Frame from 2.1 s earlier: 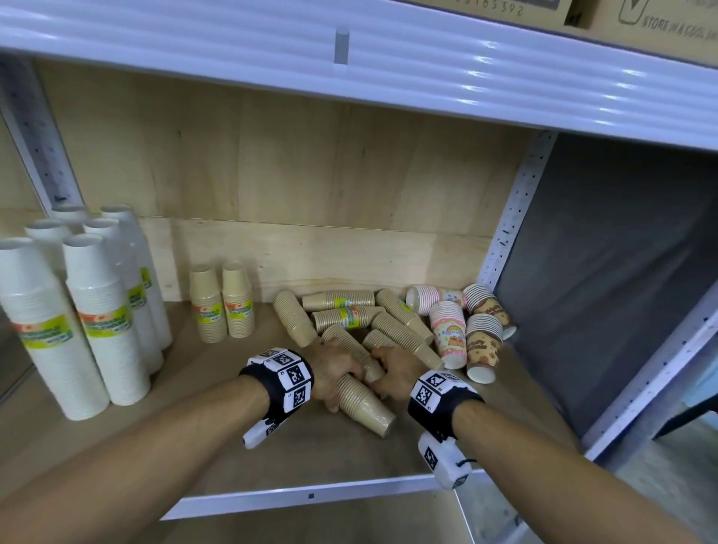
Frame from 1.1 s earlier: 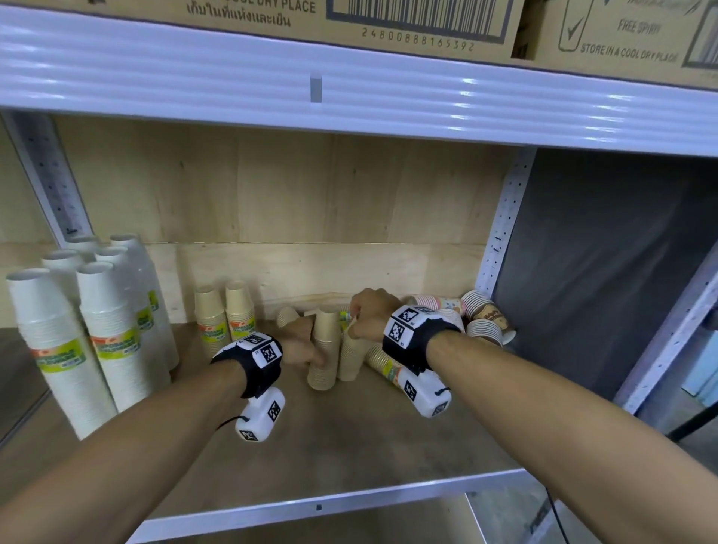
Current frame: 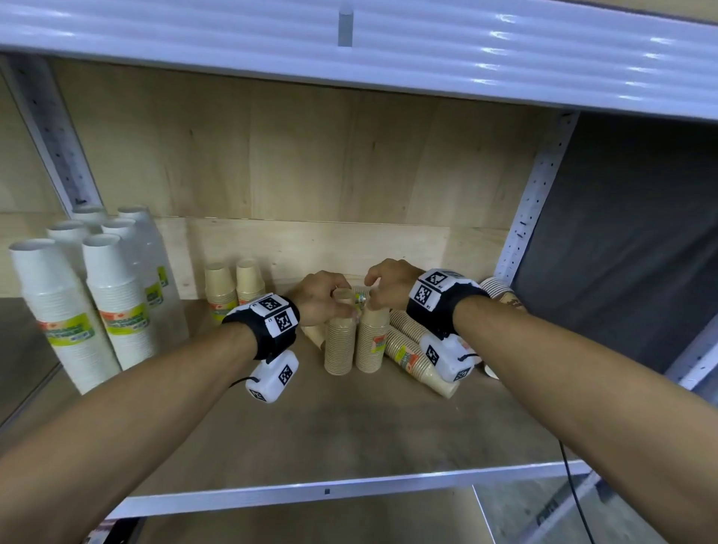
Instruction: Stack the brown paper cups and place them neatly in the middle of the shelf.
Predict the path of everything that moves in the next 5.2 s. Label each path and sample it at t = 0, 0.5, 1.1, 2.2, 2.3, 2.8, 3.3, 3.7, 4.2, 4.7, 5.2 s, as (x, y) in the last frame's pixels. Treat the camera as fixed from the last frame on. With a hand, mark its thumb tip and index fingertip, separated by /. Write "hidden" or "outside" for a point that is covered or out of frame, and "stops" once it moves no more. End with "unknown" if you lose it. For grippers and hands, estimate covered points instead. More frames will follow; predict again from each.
brown paper cup stack: (340, 339) (339, 337) (341, 331) (348, 324) (348, 323) (351, 323) (349, 332) (307, 348) (205, 326) (186, 312) (185, 309)
brown paper cup stack: (372, 338) (371, 334) (374, 331) (376, 327) (377, 327) (380, 327) (381, 331) (352, 356) (244, 332) (216, 308) (212, 301)
left hand: (359, 313)/(351, 299) (361, 310)/(357, 288) (351, 304)/(354, 286) (357, 300)/(356, 282) (357, 303)/(356, 280) (353, 303)/(358, 282) (353, 303)/(353, 287) (310, 312)/(316, 298) (226, 302)/(234, 287) (212, 297)/(226, 283) (220, 278)/(224, 262)
right hand: (368, 302)/(368, 281) (361, 303)/(375, 295) (366, 298)/(375, 289) (359, 299)/(377, 285) (359, 298)/(376, 284) (359, 298)/(377, 287) (362, 301)/(377, 293) (329, 318)/(348, 303) (253, 306)/(272, 293) (235, 296)/(254, 289) (248, 283)/(268, 275)

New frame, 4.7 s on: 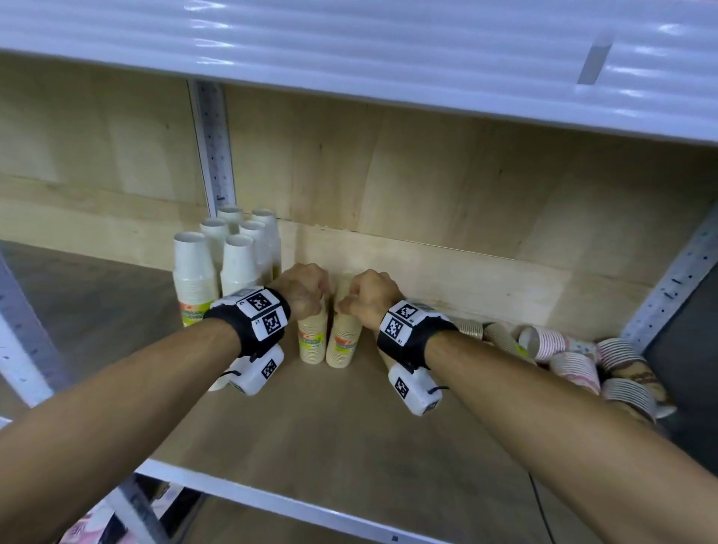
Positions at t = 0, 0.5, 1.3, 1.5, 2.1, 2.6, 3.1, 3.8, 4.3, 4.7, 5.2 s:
brown paper cup stack: (312, 331) (314, 329) (360, 331) stops
brown paper cup stack: (343, 335) (342, 329) (350, 307) stops
brown paper cup stack: (392, 354) (392, 354) (392, 354) (393, 354) (390, 335) (385, 334) (408, 353) (426, 359) (425, 364) stops
brown paper cup stack: (522, 426) (522, 426) (522, 426) (522, 426) (505, 412) (502, 412) (499, 388) (470, 378) stops
left hand: (314, 304)/(328, 292) (325, 287)/(329, 272) (404, 333)/(416, 311) (402, 352)/(416, 329) (398, 362)/(416, 356) (405, 374)/(415, 366) (426, 372)/(438, 355) (448, 331)/(442, 321) (457, 332)/(450, 324) (459, 331)/(455, 319) (461, 328)/(462, 318)
right hand: (335, 307)/(352, 304) (349, 298)/(368, 292) (464, 337)/(477, 324) (482, 371)/(499, 362) (511, 431)/(527, 413) (504, 443)/(523, 411) (506, 397)/(524, 385) (473, 352)/(478, 335) (474, 332)/(480, 323) (469, 334)/(478, 322) (467, 337)/(479, 322)

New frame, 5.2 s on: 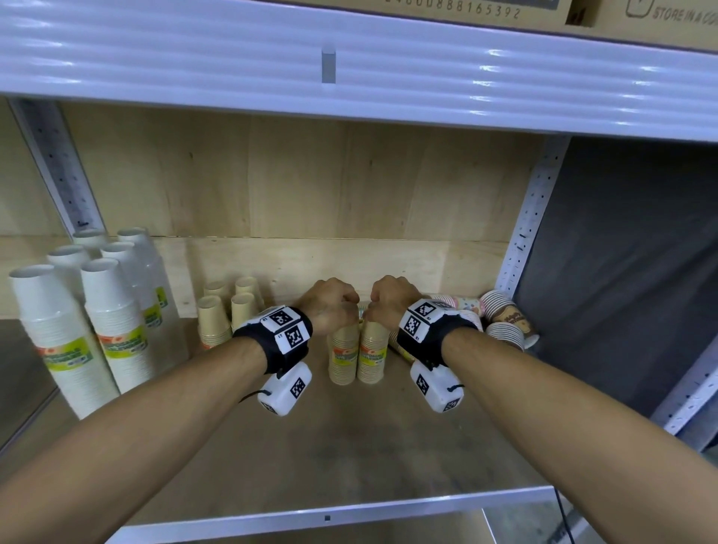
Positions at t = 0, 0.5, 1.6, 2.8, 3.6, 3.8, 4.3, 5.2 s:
brown paper cup stack: (343, 351) (319, 369) (208, 371) (208, 343) stops
brown paper cup stack: (372, 351) (356, 366) (245, 366) (243, 334) stops
brown paper cup stack: (352, 334) (352, 334) (352, 334) (352, 334) (366, 331) (371, 328) (370, 329) (360, 328)
left hand: (357, 309)/(359, 300) (324, 328)/(333, 315) (203, 338)/(219, 329) (319, 295)/(323, 283) (367, 339)/(368, 311) (368, 347)/(369, 321) (359, 353)/(366, 317) (361, 352)/(355, 311)
right hand: (366, 316)/(376, 300) (340, 328)/(347, 311) (233, 338)/(242, 326) (345, 306)/(350, 293) (410, 363)/(422, 335) (417, 366)/(426, 338) (422, 371)/(425, 338) (399, 319)/(395, 301)

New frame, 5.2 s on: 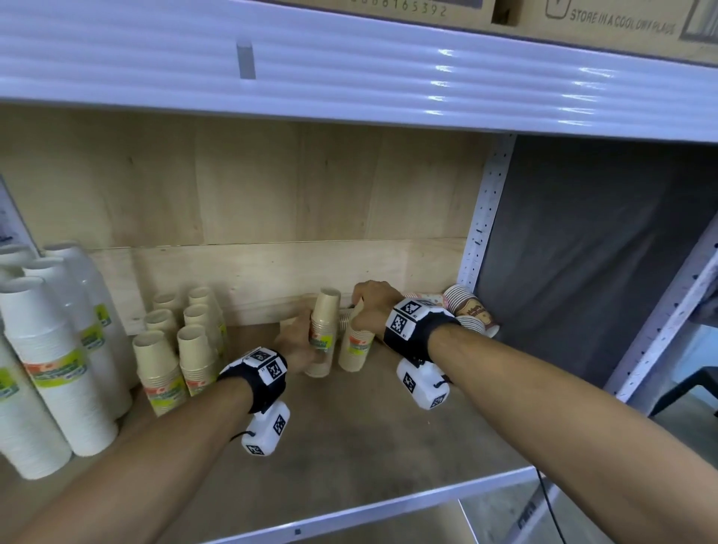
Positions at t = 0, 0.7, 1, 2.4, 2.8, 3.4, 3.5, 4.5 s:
brown paper cup stack: (323, 333) (322, 346) (323, 350) (301, 370) (222, 414) (137, 431) (137, 430) (134, 391)
brown paper cup stack: (356, 341) (353, 354) (354, 354) (336, 361) (275, 405) (188, 421) (186, 419) (180, 373)
left hand: (327, 357)/(319, 315) (328, 330)/(324, 298) (335, 319)/(339, 301) (298, 330)/(315, 320) (218, 367)/(237, 356) (126, 396)/(155, 380) (126, 394)/(154, 378) (213, 292)/(221, 277)
right hand: (362, 321)/(358, 303) (351, 317)/(345, 301) (352, 311)/(354, 306) (330, 325)/(325, 318) (262, 357)/(259, 347) (173, 386)/(174, 369) (172, 388)/(173, 371) (259, 309)/(272, 306)

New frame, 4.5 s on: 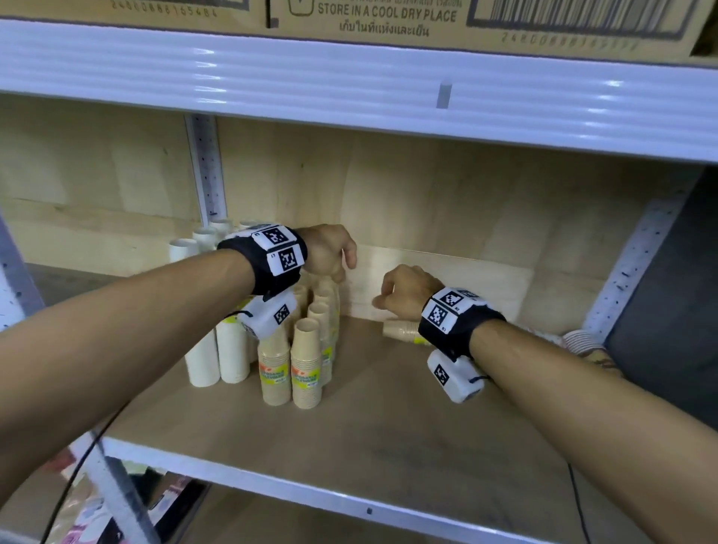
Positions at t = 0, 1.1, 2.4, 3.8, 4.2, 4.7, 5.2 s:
brown paper cup stack: (408, 333) (427, 330) (437, 329) (411, 356) stops
brown paper cup stack: hidden (477, 341) (474, 350) (440, 369) stops
left hand: (344, 278)/(352, 267) (412, 343)/(414, 309) (433, 321)/(435, 303) (430, 323)/(427, 316) (429, 324)/(428, 305) stops
right hand: (376, 301)/(387, 302) (472, 362)/(491, 329) (494, 345)/(492, 333) (434, 332)/(449, 330) (437, 329)/(451, 319) (436, 329)/(450, 326) (440, 329)/(446, 324)

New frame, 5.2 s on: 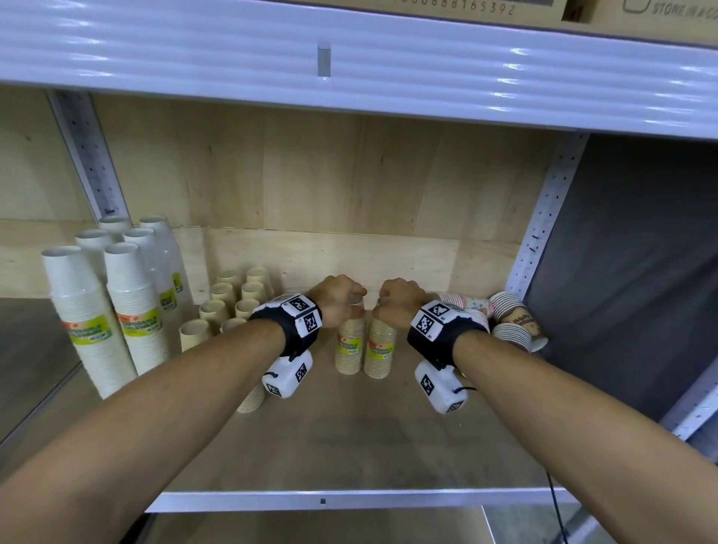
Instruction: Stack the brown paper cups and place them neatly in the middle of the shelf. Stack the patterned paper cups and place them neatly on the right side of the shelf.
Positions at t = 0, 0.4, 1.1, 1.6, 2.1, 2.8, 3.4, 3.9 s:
brown paper cup stack: (350, 341) (348, 343) (256, 411) (178, 430) (177, 425) (183, 394) stops
brown paper cup stack: (380, 347) (379, 347) (308, 394) (236, 411) (229, 409) (229, 380) stops
left hand: (363, 310)/(362, 290) (358, 316)/(361, 305) (265, 363)/(271, 351) (189, 382)/(199, 365) (185, 379)/(193, 361) (316, 291)/(319, 278) (461, 325)/(445, 306) (487, 349)/(455, 321)
right hand: (376, 310)/(382, 304) (377, 312)/(379, 305) (304, 357)/(308, 349) (221, 379)/(229, 367) (213, 370)/(219, 355) (329, 306)/(341, 303) (491, 332)/(499, 311) (489, 359)/(514, 347)

